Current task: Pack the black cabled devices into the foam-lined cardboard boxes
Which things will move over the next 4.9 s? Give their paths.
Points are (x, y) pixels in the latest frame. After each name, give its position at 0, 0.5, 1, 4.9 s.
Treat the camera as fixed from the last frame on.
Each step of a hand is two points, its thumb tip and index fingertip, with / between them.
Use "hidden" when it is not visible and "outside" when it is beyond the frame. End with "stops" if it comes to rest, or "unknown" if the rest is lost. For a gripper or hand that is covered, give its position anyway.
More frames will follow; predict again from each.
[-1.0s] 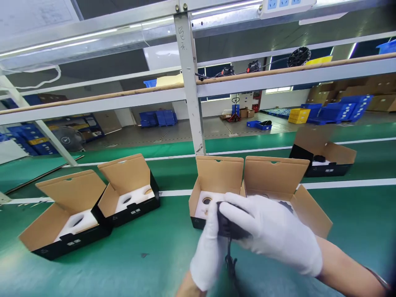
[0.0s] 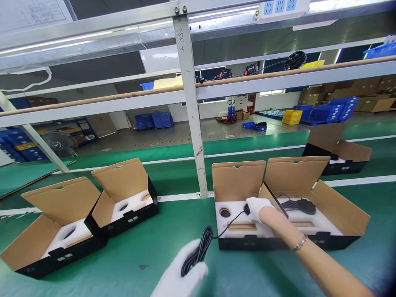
black round device with cable: (248, 210) (256, 210) (257, 209) (255, 203)
right hand: (254, 212)/(250, 206) (243, 191)/(240, 185) (252, 185)/(252, 171) outside

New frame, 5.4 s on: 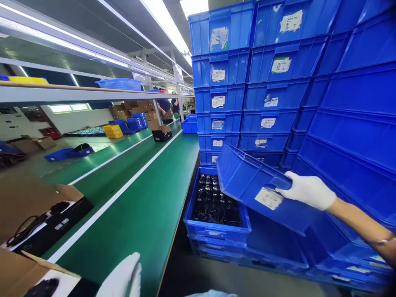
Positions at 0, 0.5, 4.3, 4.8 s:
empty blue plastic crate: (263, 190) (299, 204) hidden hidden
black round device with cable: hidden hidden (145, 231) outside
right hand: (277, 187)/(285, 178) (310, 227)/(303, 223) (154, 203)/(165, 208) unknown

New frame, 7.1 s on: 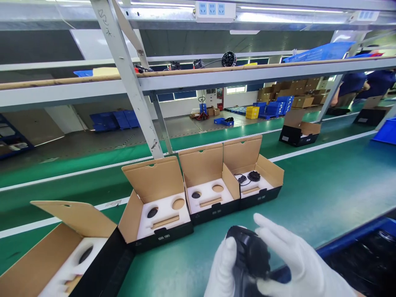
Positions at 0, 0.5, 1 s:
black round device with cable: (249, 254) (218, 164) (213, 188)
left hand: (234, 240)/(248, 230) (205, 251)/(226, 268) (171, 238)/(173, 222)
right hand: (263, 271)/(258, 231) (218, 170)/(217, 158) unknown

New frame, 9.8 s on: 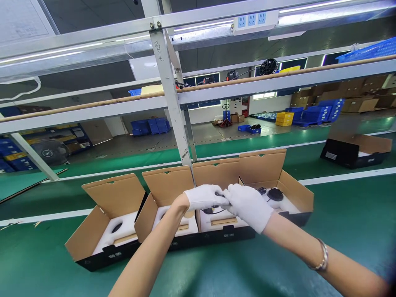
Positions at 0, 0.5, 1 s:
left hand: (229, 202)/(227, 202) (218, 197)/(212, 192) (220, 208)/(214, 196)

